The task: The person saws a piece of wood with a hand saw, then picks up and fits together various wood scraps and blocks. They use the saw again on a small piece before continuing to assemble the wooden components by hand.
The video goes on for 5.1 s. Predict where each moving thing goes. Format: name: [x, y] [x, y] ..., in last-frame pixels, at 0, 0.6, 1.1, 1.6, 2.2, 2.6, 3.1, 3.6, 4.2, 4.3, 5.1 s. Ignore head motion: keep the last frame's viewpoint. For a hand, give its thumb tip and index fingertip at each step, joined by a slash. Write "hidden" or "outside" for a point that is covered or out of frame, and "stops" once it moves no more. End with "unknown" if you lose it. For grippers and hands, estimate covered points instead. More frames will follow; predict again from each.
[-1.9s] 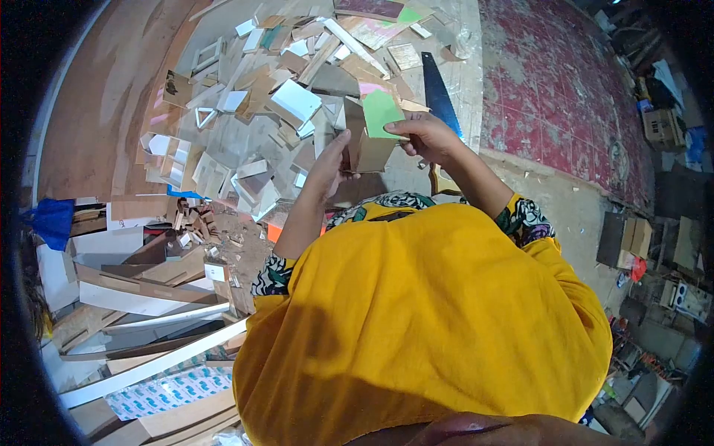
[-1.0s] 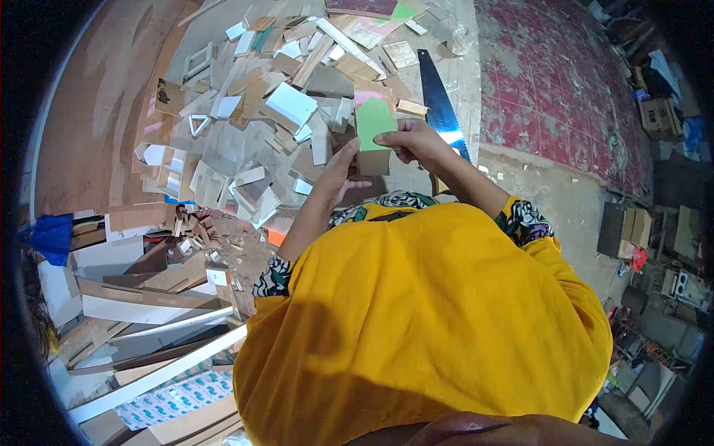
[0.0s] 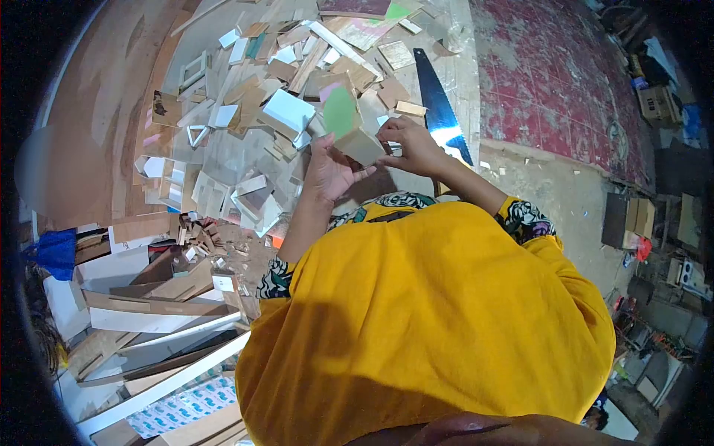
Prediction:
U-shaped wooden assembly with green-painted side: [351, 125] [347, 99] [365, 144] [377, 178] [377, 178] [378, 182] [377, 181] [380, 175] stops
left hand: [330, 133]/[356, 128] [362, 141]/[328, 105] [355, 161]/[331, 136] [355, 174]/[346, 178] [356, 178]/[350, 172] [355, 178]/[348, 176] [353, 176]/[349, 173] [357, 178]/[351, 174] [357, 179]/[353, 172] [358, 180]/[353, 173] [356, 180]/[354, 181]
right hand: [382, 160]/[380, 141] [383, 137]/[375, 124] [400, 169]/[393, 156] [405, 189]/[405, 182] [404, 186]/[406, 182] [407, 199]/[408, 190] [406, 194]/[405, 189] [402, 189]/[404, 166] [400, 195]/[409, 163] stops

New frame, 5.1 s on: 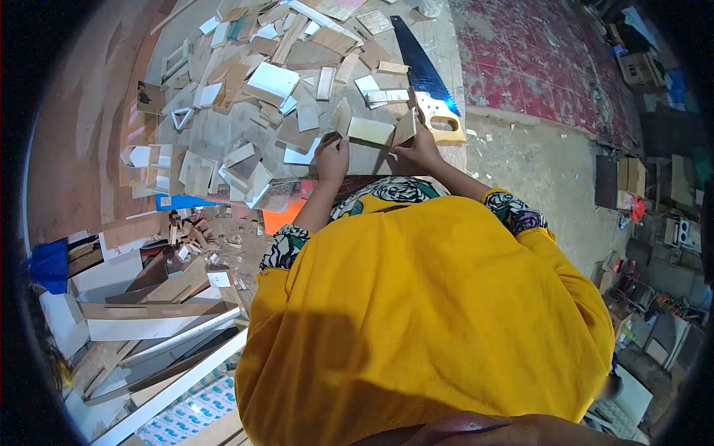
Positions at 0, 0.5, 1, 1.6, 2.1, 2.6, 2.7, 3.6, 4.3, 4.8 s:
left hand: [345, 138]/[343, 140] [342, 132]/[340, 129] [352, 133]/[343, 131] [352, 140]/[343, 130] [351, 142]/[344, 131] [352, 140]/[342, 131] [352, 142]/[342, 130] [370, 160]/[333, 123] [380, 155]/[333, 125] [372, 158]/[326, 125]
right hand: [391, 150]/[398, 120] [394, 147]/[401, 120] [394, 146]/[400, 115] [398, 145]/[401, 117] [394, 152]/[399, 116] [395, 144]/[399, 118] [395, 142]/[399, 119] [395, 147]/[400, 130] [393, 147]/[397, 140] [393, 145]/[398, 139]

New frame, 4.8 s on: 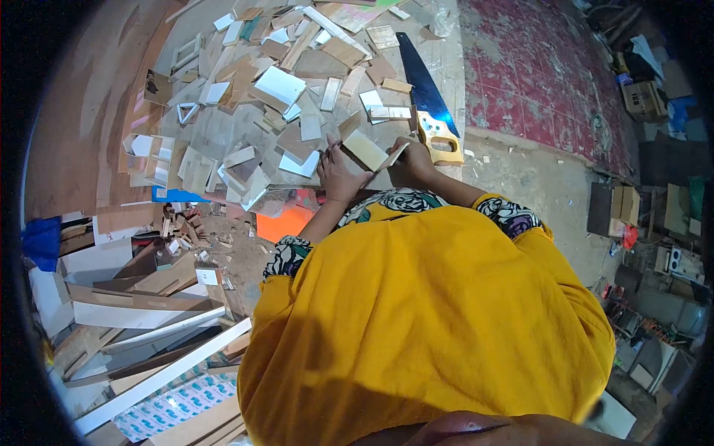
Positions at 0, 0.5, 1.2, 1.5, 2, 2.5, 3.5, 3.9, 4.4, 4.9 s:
U-shaped wooden assembly with green-painted side: [365, 151] [365, 151] [339, 124] [321, 110] [338, 98] [339, 94] [313, 104] [329, 102] [313, 92] [320, 87]
plywood sheet with green and pink paint: [356, 16] [356, 16] [356, 16] [356, 16] [356, 16] [356, 16] [356, 16] [356, 16] [359, 3] outside
left hand: [370, 173]/[328, 136] [377, 172]/[333, 136] [357, 164]/[338, 133] [313, 143]/[347, 112] [348, 145]/[353, 116] [322, 136]/[358, 105] [322, 130]/[323, 111] [326, 126]/[325, 110] [323, 114]/[316, 99] [335, 127]/[310, 100]
right hand: [391, 161]/[397, 156] [389, 163]/[395, 157] [391, 121]/[388, 114] [380, 108]/[371, 102] [389, 111]/[379, 100] [394, 113]/[379, 106] [364, 13]/outside outside outside outside

